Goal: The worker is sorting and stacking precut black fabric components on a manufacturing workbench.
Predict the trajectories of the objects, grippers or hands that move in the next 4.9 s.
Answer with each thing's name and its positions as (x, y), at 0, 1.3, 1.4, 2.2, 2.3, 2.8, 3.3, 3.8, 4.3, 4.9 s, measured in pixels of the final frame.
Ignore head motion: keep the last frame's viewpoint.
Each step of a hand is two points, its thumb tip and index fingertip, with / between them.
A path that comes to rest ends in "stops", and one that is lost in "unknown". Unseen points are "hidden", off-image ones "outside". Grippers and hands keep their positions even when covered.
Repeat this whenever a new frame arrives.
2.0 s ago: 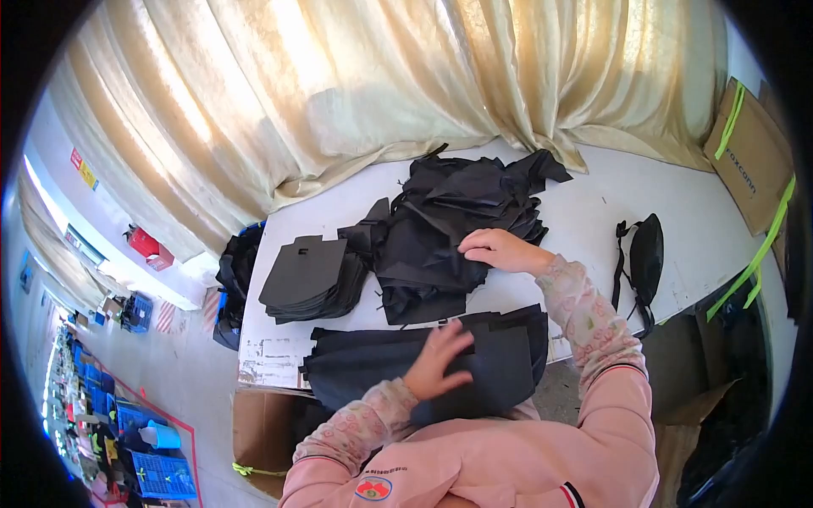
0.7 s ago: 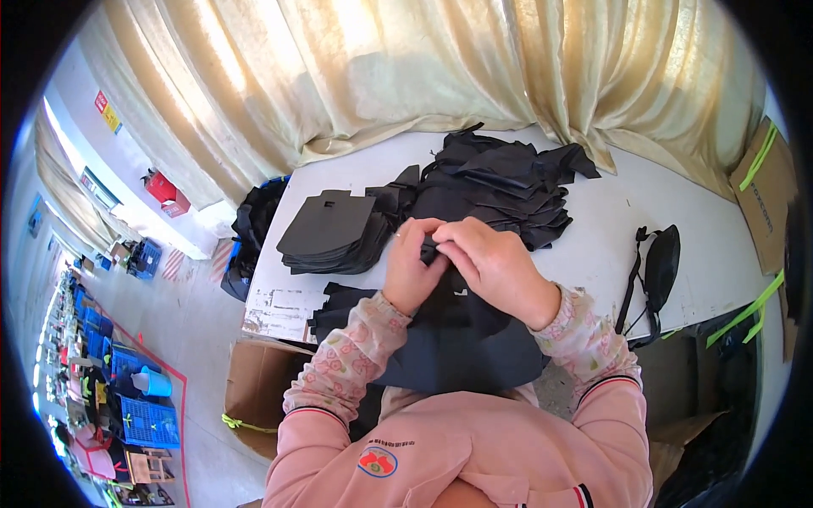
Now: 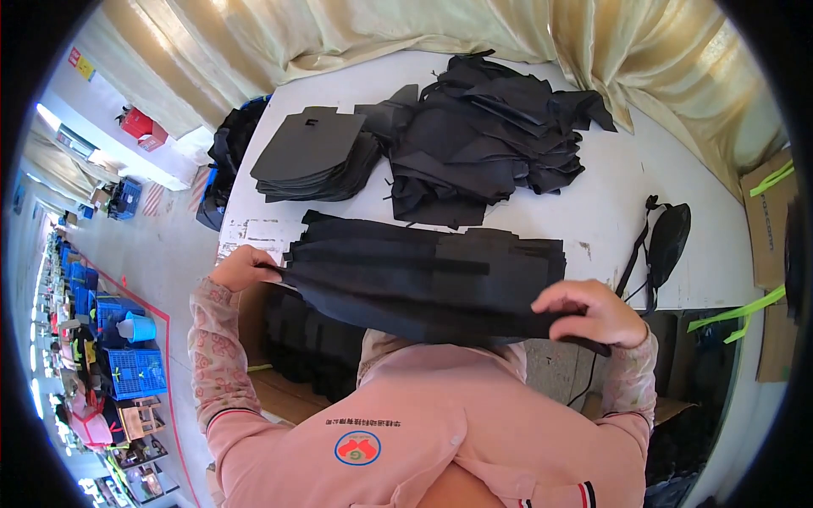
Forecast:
long black fabric piece with strap: (419, 305) (417, 286) (411, 286) (361, 317) (361, 311) (362, 308) (360, 296) (420, 294) (492, 323) (351, 279)
stiff black slotted panel: (309, 147) (309, 147) (309, 147) (309, 147) (309, 149) (312, 146) (305, 154) (391, 197) (421, 284) (451, 288)
left hand: (275, 276)/(276, 267) (274, 230)/(282, 233) (279, 234)/(285, 240) (339, 174)/(317, 154) (342, 183)/(321, 160) (337, 176)/(326, 162) (328, 180)/(325, 168) (331, 242)/(335, 222) (403, 252)/(400, 223) (267, 221)/(264, 224)

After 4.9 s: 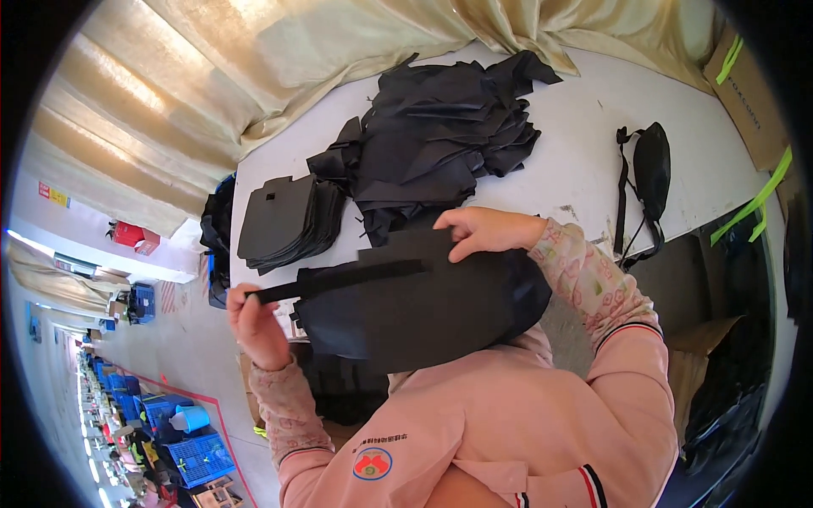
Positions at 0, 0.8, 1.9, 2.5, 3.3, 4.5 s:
long black fabric piece with strap: (340, 324) (388, 326) (388, 326) (388, 326) (388, 326) hidden
long black fabric piece with strap: hidden hidden (422, 175) (411, 194) (410, 177) (425, 303)
stiff black slotted panel: (432, 302) (471, 302) (473, 291) (473, 291) (473, 291) hidden
left hand: (253, 298)/(251, 301) (455, 288)/(472, 256) (424, 249)/(424, 237) (418, 198)/(411, 175) (378, 194)/(354, 154) (337, 310)/(329, 308)
right hand: (453, 262)/(437, 246) (487, 278)/(469, 245) (484, 208)/(478, 195) (429, 211)/(414, 194) (454, 185)/(460, 166) (516, 255)/(509, 227)

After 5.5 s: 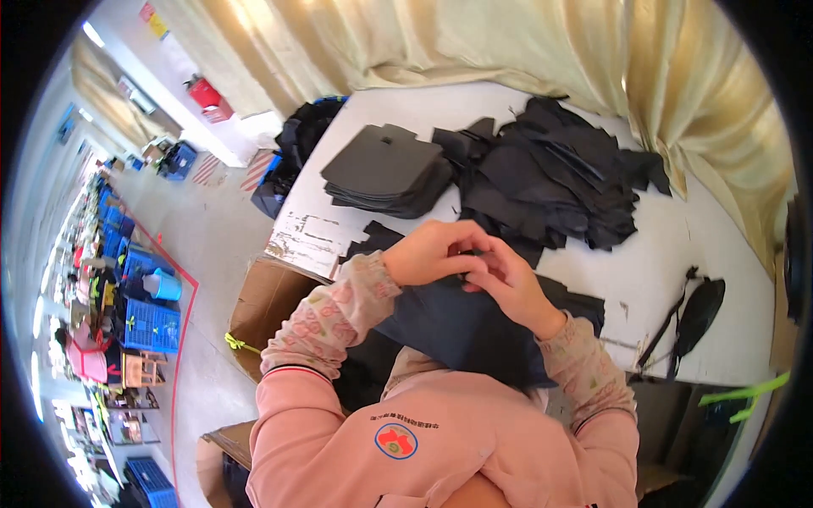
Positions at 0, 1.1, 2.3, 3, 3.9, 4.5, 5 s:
long black fabric piece with strap: (457, 320) (439, 312) (381, 285) (578, 364) (482, 321) stops
stiff black slotted panel: (381, 160) (369, 160) (491, 316) (499, 315) (533, 344) (538, 341) (547, 343)
left hand: (478, 267)/(481, 248) (390, 177)/(394, 164) (498, 293)/(507, 251) (446, 259)/(447, 247) (517, 322)/(539, 301) (528, 316)/(549, 296) (512, 364)/(549, 332)
right hand: (474, 276)/(469, 242) (490, 285)/(493, 279) (515, 279)/(512, 267) (531, 297)/(519, 272) (552, 328)/(548, 287) (556, 325)/(558, 290) (576, 289)/(581, 269)

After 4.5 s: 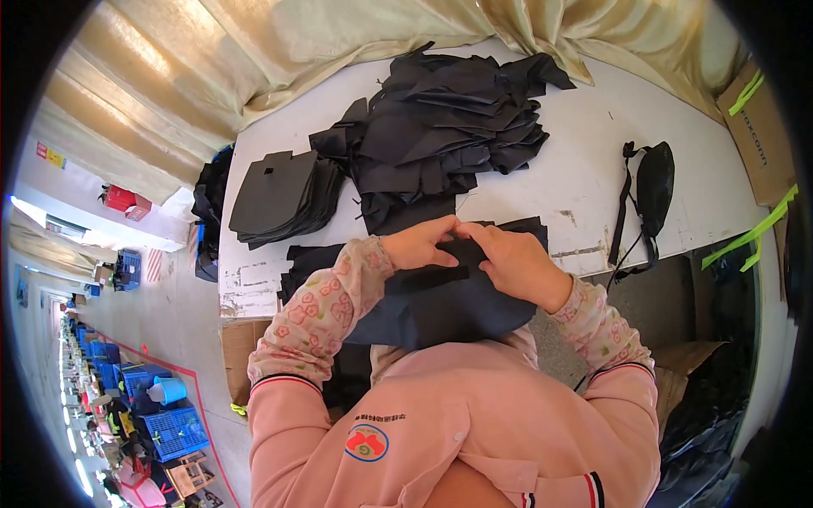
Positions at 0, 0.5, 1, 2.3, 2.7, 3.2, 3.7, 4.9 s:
long black fabric piece with strap: hidden (424, 142) (420, 140) (350, 159) (368, 179) (372, 190) (349, 222) (398, 290)
left hand: (456, 268)/(471, 239) (468, 319)/(487, 273) (470, 324)/(486, 277) (336, 127)/(284, 87) (356, 148)/(349, 124) (404, 172)/(368, 129) (266, 235)/(264, 216) (291, 291)/(289, 286)
right hand: (487, 264)/(467, 230) (499, 219)/(494, 197) (470, 155)/(472, 149) (408, 102)/(399, 54) (370, 141)/(359, 89) (384, 153)/(382, 137) (483, 285)/(486, 271) (475, 323)/(450, 281)

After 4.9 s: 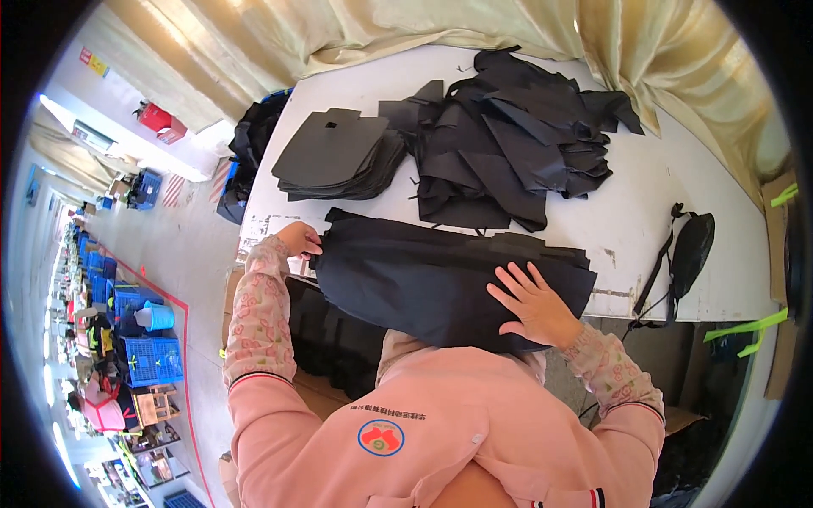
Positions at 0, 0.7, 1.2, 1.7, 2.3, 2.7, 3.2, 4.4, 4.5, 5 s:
long black fabric piece with strap: (438, 282) (417, 281) (412, 290) (422, 300) (449, 305) (439, 314) (392, 354) (409, 330) stops
stiff black slotted panel: (329, 147) (329, 147) (325, 151) (366, 177) (436, 241) (436, 255) (444, 273) (505, 303) (494, 314) (493, 323)
left hand: (321, 252)/(320, 247) (366, 173)/(348, 145) (362, 175)/(355, 156) (345, 210)/(348, 172) (386, 267)/(422, 234) (434, 274)/(424, 202) (459, 239)/(454, 232) (472, 269)/(480, 238) (497, 288)/(513, 256) (512, 288)/(534, 274)
right hand: (503, 335)/(493, 288) (461, 258)/(455, 252) (458, 259)/(456, 256) (475, 176)/(482, 173) (501, 205)/(500, 194) (500, 201)/(490, 193) (532, 223)/(520, 196) (531, 288)/(521, 248) (532, 292)/(522, 247) (548, 282)/(536, 246)

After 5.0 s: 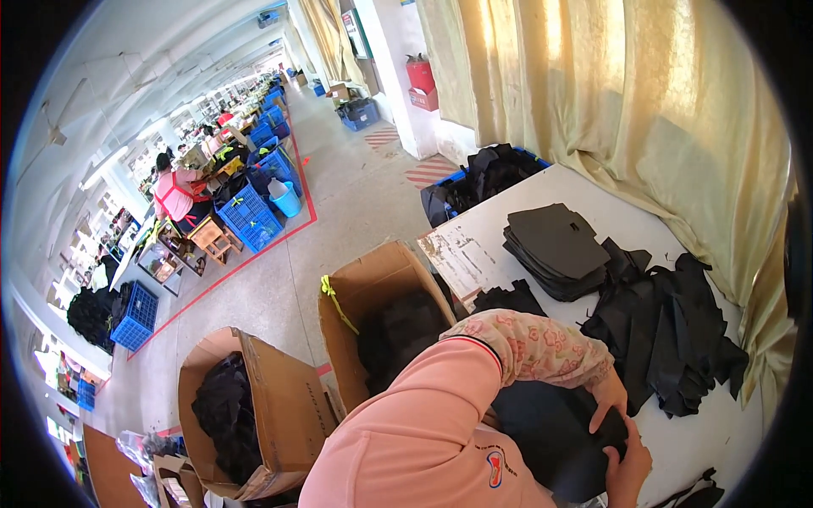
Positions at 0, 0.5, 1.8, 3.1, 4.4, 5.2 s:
long black fabric piece with strap: (518, 409) (518, 409) (518, 409) (518, 409) (525, 376) hidden
stiff black slotted panel: (572, 444) (584, 452) (587, 456) (587, 452) (587, 449) (531, 387)
stack of long black fabric pieces and panels: (540, 400) (540, 400) (552, 394) (543, 385) (547, 403) (522, 373)
left hand: (589, 436)/(606, 439) (597, 443)/(626, 436) (536, 467)/(581, 456) (550, 441)/(594, 417) (503, 372)/(548, 336) (442, 366)/(442, 354)
right hand: (616, 448)/(631, 419) (612, 459)/(634, 427) (639, 458)/(622, 462) (617, 470)/(626, 457) (616, 468)/(624, 456) (565, 386)/(601, 354)

